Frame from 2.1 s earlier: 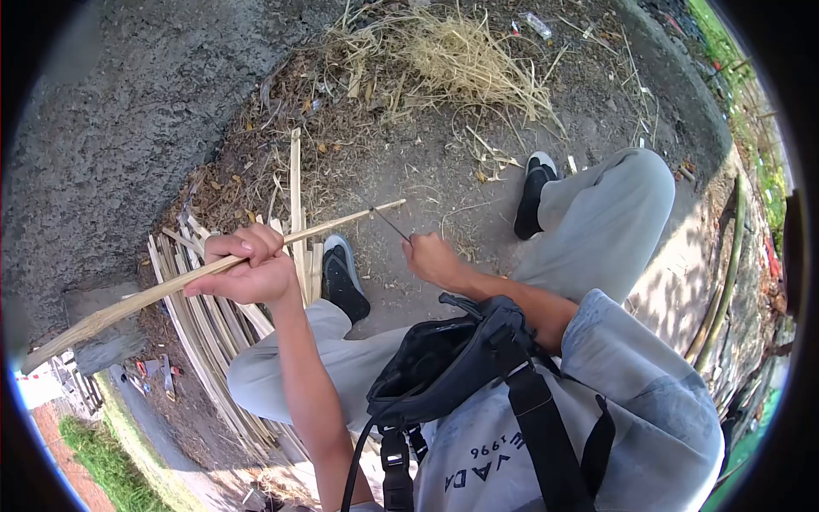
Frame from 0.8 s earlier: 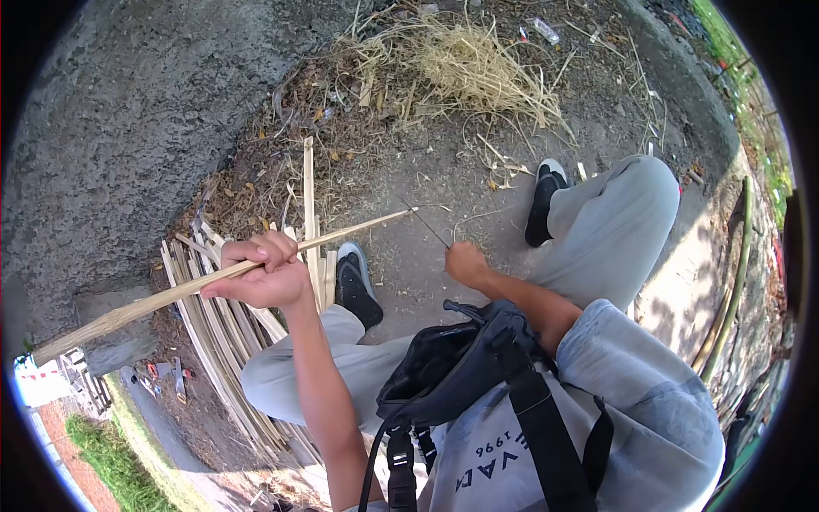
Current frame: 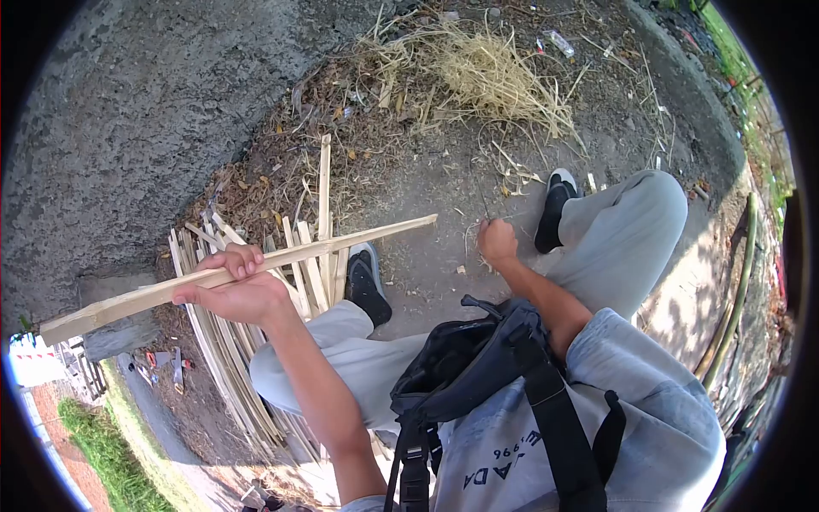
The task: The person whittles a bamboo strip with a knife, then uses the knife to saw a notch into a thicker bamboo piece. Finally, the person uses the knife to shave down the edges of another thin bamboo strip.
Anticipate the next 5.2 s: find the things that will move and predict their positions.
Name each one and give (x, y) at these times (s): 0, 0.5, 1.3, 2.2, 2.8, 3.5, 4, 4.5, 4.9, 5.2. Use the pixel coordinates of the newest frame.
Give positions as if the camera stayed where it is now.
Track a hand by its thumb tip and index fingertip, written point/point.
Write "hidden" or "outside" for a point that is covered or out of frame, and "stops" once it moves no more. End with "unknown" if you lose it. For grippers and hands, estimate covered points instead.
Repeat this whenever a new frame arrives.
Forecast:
long flat bamboo strip: (250, 265) (256, 264) (255, 206) (282, 244) (278, 271) (267, 275) (269, 277) (278, 273) stops
long knife with wooden handle: (488, 215) (445, 216) (434, 205) (415, 221) (376, 225) (372, 223) (394, 225) (374, 225) (359, 226) (381, 232)
left hand: (171, 311)/(221, 265) (177, 304)/(218, 260) (225, 209)/(238, 188) (263, 249)/(283, 231) (274, 270)/(291, 246) (263, 272)/(288, 253) (265, 274)/(284, 256) (256, 279)/(276, 255) (260, 268)/(280, 248) (286, 265)/(307, 242)
right hand: (480, 222)/(490, 230) (451, 235)/(463, 242) (433, 219)/(446, 234) (423, 234)/(429, 246) (400, 236)/(409, 251) (400, 246)/(408, 262) (406, 236)/(417, 256) (399, 242)/(410, 259) (388, 245)/(400, 262) (397, 244)/(411, 259)

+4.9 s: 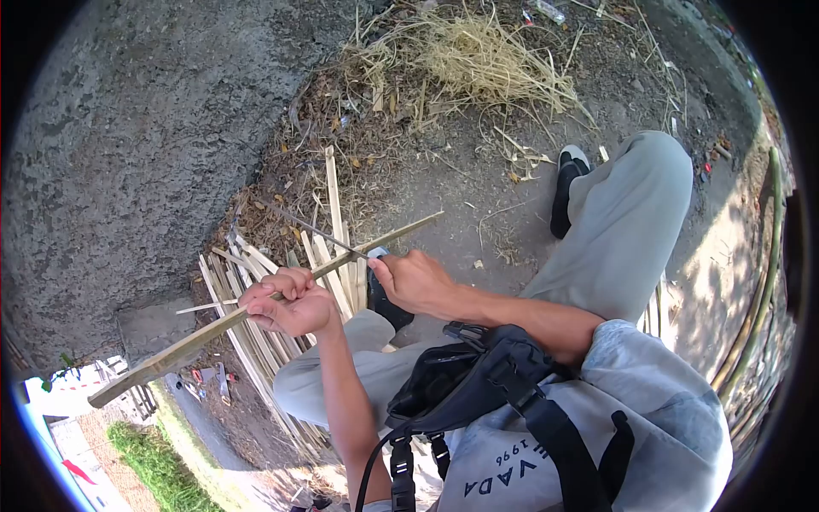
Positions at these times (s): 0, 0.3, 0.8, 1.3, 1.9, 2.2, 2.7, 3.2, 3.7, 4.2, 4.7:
long flat bamboo strip: (262, 303) (257, 309) (262, 307) (281, 292) (278, 291) (274, 291) (274, 301) (279, 301) (291, 308) (284, 310) (291, 319)
long knife with wooden handle: (346, 247) (368, 250) (382, 236) (403, 231) (391, 234) (393, 232) (394, 236) (391, 239) (384, 240) (417, 227) (429, 222)
left hand: (246, 307)/(263, 286) (262, 306)/(281, 281) (266, 309)/(283, 282) (259, 303)/(277, 278) (254, 304)/(274, 280) (252, 304)/(272, 280) (256, 313)/(273, 286) (252, 321)/(273, 293) (266, 333)/(288, 305) (257, 337)/(280, 312) (270, 339)/(289, 310)
right hand: (375, 263)/(392, 276) (382, 261)/(402, 272) (401, 249)/(418, 264) (413, 242)/(430, 259) (407, 247)/(421, 259) (410, 243)/(424, 259) (409, 249)/(427, 265) (405, 250)/(421, 264) (405, 244)/(413, 267) (429, 237)/(442, 260) (440, 235)/(454, 253)

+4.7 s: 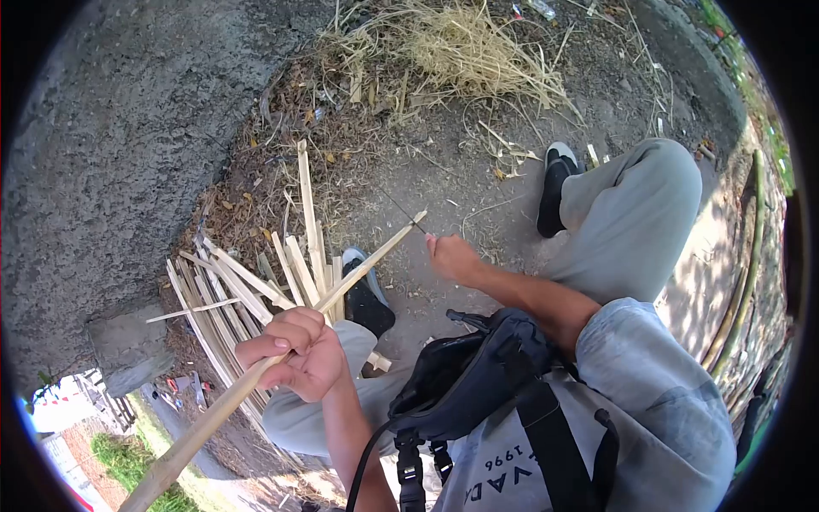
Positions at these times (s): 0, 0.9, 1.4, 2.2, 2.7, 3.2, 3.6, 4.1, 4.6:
long flat bamboo strip: (275, 355) (261, 335) (250, 322) (250, 312) (240, 320) (233, 317) (220, 306) (189, 272) (164, 238)
long knife with wooden handle: (415, 223) (422, 222) (430, 224) (406, 237) (435, 231) (444, 232) (434, 229) (426, 221) (347, 141)
left hand: (253, 382)/(272, 342) (231, 364)/(254, 329) (208, 346)/(227, 320) (202, 343)/(223, 319) (199, 343)/(219, 319) (196, 336)/(220, 315) (180, 315)/(196, 290) (212, 263)/(179, 247) (246, 229)/(225, 228)
right hand: (427, 237)/(440, 255) (434, 237)/(446, 254) (442, 241)/(453, 257) (423, 251)/(434, 266) (446, 248)/(458, 264) (453, 248)/(465, 261) (447, 241)/(462, 269) (431, 236)/(449, 255) (369, 186)/(411, 209)

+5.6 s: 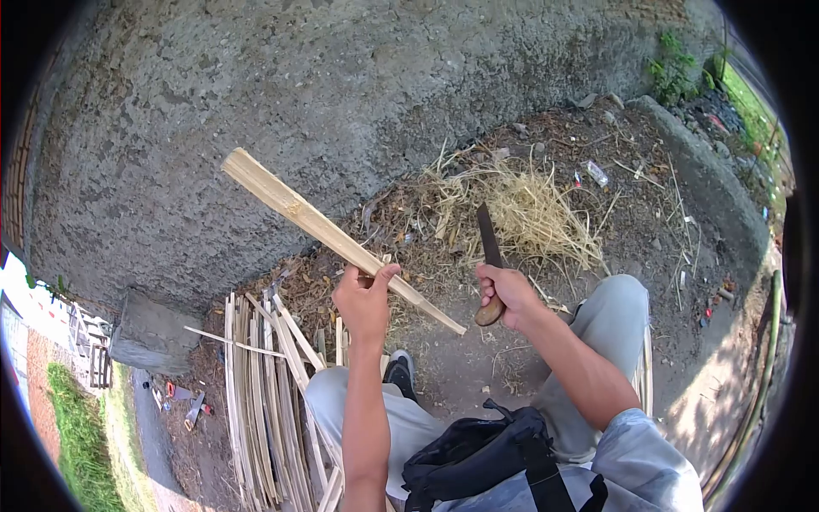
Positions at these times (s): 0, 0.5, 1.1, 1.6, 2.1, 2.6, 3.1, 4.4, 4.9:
long flat bamboo strip: (343, 244) (342, 261) (334, 271) (335, 251) (335, 236) (387, 215) (444, 208) (439, 206) (435, 193)
long knife with wooden handle: (493, 257) (504, 257) (509, 263) (505, 260) (494, 266) (461, 220) (487, 214) (490, 222) (490, 222)
left hand: (393, 265)/(379, 270) (369, 271)/(365, 273) (356, 287)/(349, 270) (370, 277)/(357, 254) (376, 273)/(372, 258) (418, 276)/(416, 264) (446, 274)/(446, 267) (354, 272)/(348, 251) (336, 267)/(362, 281)
right hand: (478, 267)/(482, 277) (490, 264)/(495, 273) (494, 266)/(498, 272) (488, 266)/(494, 270) (481, 274)/(487, 276) (447, 294)/(465, 289) (457, 277)/(477, 273) (461, 265)/(481, 263) (460, 266)/(481, 264)

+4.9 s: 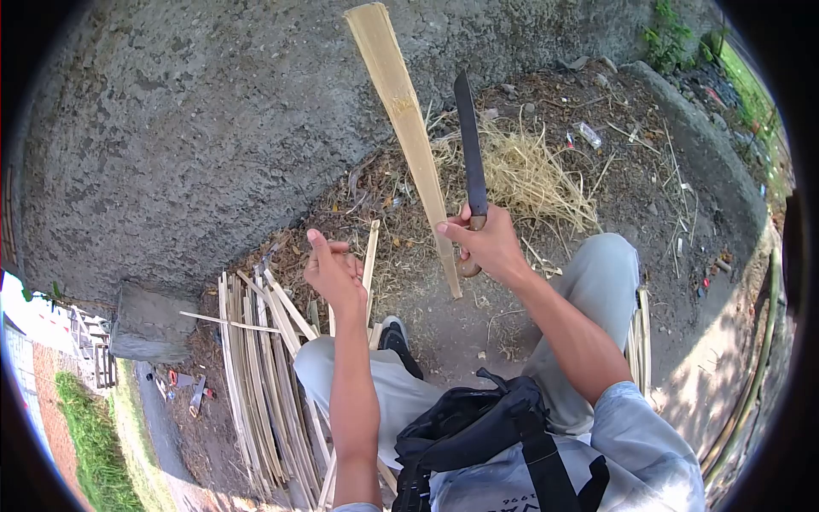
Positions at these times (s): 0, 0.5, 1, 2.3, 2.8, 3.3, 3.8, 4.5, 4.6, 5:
long flat bamboo strip: (415, 151) (413, 164) (426, 162) (422, 165) (513, 162) (526, 200) (546, 180) (561, 176) (564, 175) (571, 172)
long knife with wooden handle: (475, 179) (475, 174) (478, 172) (473, 174) (566, 159) (600, 177) (603, 185) (607, 184) stops
left hand: (314, 234)/(343, 247) (369, 152)/(347, 140) (425, 92)/(377, 79) (412, 88)/(374, 83) (473, 300)/(462, 276) (475, 328)/(446, 287) (422, 295)/(395, 279) (462, 269)/(461, 265) (461, 268)/(460, 266) (465, 263)/(466, 263)
right hand: (445, 227)/(467, 224) (449, 230)/(473, 225) (451, 228)/(475, 224) (449, 230)/(469, 226) (517, 168)/(533, 179) (565, 158)/(579, 173) (578, 156)/(585, 171) (588, 155)/(589, 167) (590, 154)/(591, 166) (596, 155)/(596, 165)

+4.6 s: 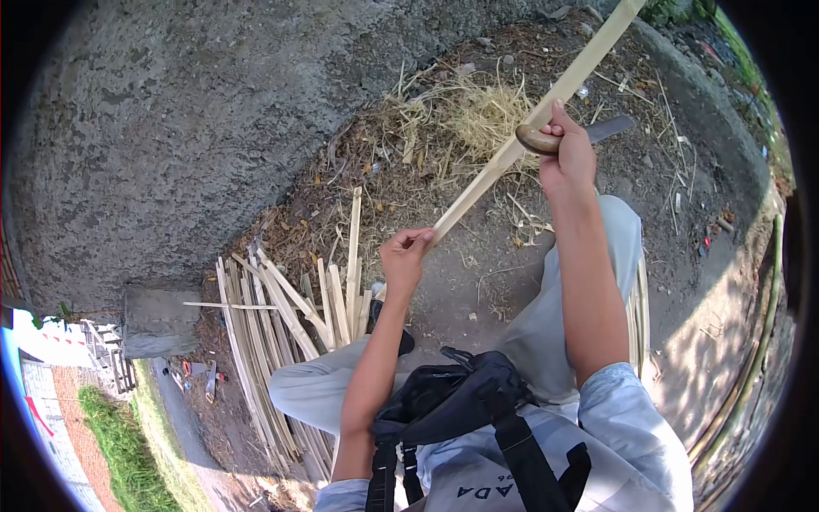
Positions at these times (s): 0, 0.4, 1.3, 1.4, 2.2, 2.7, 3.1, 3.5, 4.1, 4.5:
long flat bamboo strip: (530, 128) (538, 123) (530, 144) (533, 147) (527, 158) (458, 189) (323, 224) (241, 241) (280, 196) (276, 214)
long knife with wooden handle: (581, 136) (585, 136) (584, 134) (583, 135) (566, 129) (535, 140) (467, 188) (442, 222) (363, 168) (339, 205)
left hand: (429, 233)/(429, 230) (433, 228)/(434, 227) (386, 202)/(388, 206) (371, 179)/(382, 182) (381, 275)/(348, 255) (298, 288)/(322, 271) (148, 287)/(183, 302) (91, 216)/(133, 260) (208, 96)/(234, 156) (228, 118)/(242, 180)
right hand: (557, 103)/(559, 116) (564, 103)/(565, 115) (562, 109)/(562, 119) (560, 109)/(564, 122) (585, 109)/(578, 110) (548, 123)/(545, 123) (479, 165)/(477, 168) (427, 251)/(425, 250) (394, 191)/(398, 222) (357, 217)/(376, 246)

